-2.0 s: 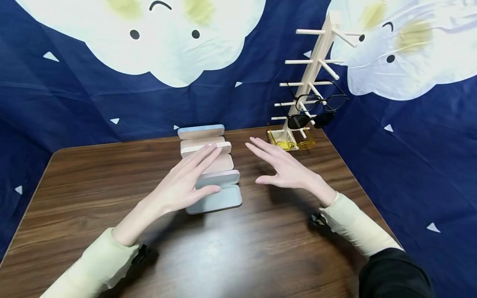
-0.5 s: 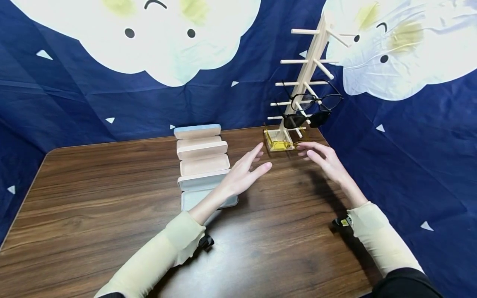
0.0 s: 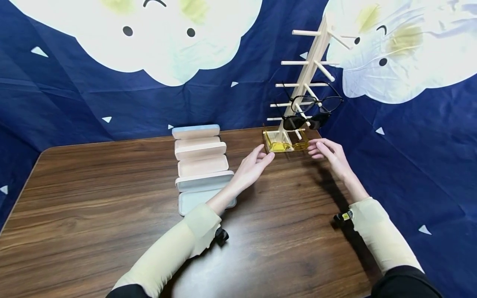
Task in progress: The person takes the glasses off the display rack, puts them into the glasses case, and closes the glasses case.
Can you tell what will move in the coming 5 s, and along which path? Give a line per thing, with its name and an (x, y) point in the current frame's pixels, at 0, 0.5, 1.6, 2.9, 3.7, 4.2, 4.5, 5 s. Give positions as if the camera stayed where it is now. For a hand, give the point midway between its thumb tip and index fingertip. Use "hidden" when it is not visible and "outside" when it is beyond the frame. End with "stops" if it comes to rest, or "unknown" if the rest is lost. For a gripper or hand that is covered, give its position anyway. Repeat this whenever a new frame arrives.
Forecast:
yellow-tinted glasses: (289, 147) (291, 145) (289, 146) (287, 162) (255, 167) (230, 168) (218, 169) (209, 175)
left hand: (263, 148) (262, 144) (264, 142) (260, 157) (226, 161) (197, 163) (184, 165) (173, 169)
right hand: (308, 143) (310, 137) (301, 140) (302, 157) (273, 159) (251, 159) (240, 157) (230, 161)

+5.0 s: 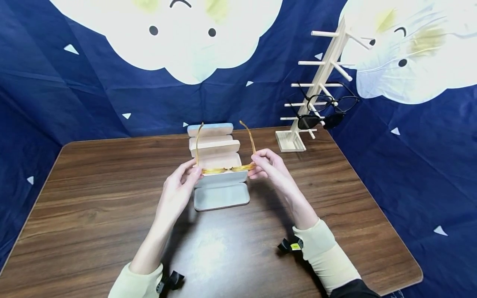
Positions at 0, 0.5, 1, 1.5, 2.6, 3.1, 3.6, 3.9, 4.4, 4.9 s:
left hand: (192, 163) (190, 165) (191, 168) (193, 169) (195, 173) stops

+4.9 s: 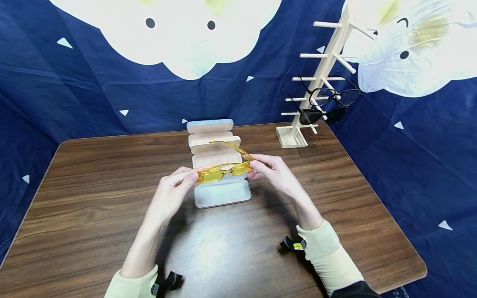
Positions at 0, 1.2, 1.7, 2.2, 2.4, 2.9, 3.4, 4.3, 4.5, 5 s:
yellow-tinted glasses: (225, 171) (223, 177) (224, 184) (223, 189) (223, 190) stops
left hand: (193, 173) (189, 178) (192, 185) (192, 189) stops
right hand: (242, 161) (239, 172) (240, 180) (238, 184) stops

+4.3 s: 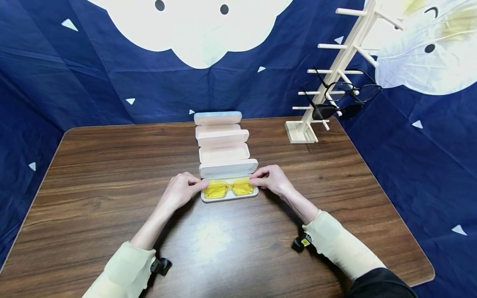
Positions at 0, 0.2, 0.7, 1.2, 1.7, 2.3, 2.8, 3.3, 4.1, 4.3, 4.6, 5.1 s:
left hand: (199, 185) (200, 185) (201, 184) (199, 182) (192, 178) (191, 169) (194, 170) (196, 172) (198, 174) (198, 175) (197, 176) (198, 179)
right hand: (244, 182) (244, 181) (244, 181) (246, 178) (249, 174) (249, 166) (250, 164) (246, 166) (245, 169) (244, 170) (245, 171) (244, 174)

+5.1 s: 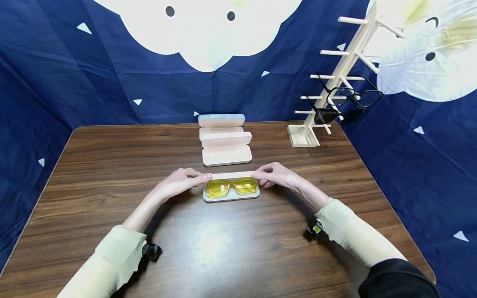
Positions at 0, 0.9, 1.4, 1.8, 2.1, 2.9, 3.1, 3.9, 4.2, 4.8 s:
pale pink glasses case with gray lining: (231, 185) (232, 185) (231, 186) (230, 187) (231, 187) (257, 187) stops
left hand: (202, 178) (200, 183) (202, 189) (201, 193) (201, 193) (208, 183) (213, 179) (246, 169) (259, 159) (277, 148)
right hand: (247, 175) (247, 182) (246, 186) (246, 189) (246, 190) (253, 181) (261, 176) (296, 164) (313, 156) (336, 142)

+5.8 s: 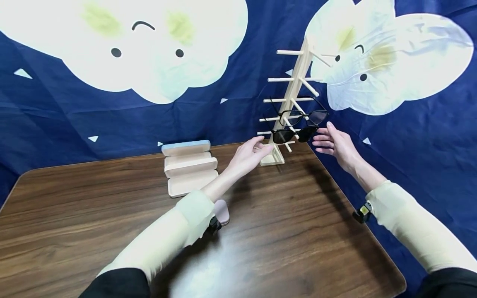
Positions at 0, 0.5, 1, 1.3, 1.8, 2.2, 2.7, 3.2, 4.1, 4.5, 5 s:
black sunglasses: (295, 134) (295, 134) (295, 134) (296, 134) (299, 143) (296, 152) (288, 162) (268, 168) (218, 172) (202, 178) (192, 182)
left hand: (262, 140) (265, 131) (268, 130) (268, 131) (269, 138) (267, 148) (258, 161) (239, 169) (186, 174) (166, 181) (149, 184)
right hand: (316, 127) (309, 126) (310, 128) (308, 128) (313, 136) (313, 146) (304, 156) (286, 161) (236, 162) (220, 167) (211, 172)

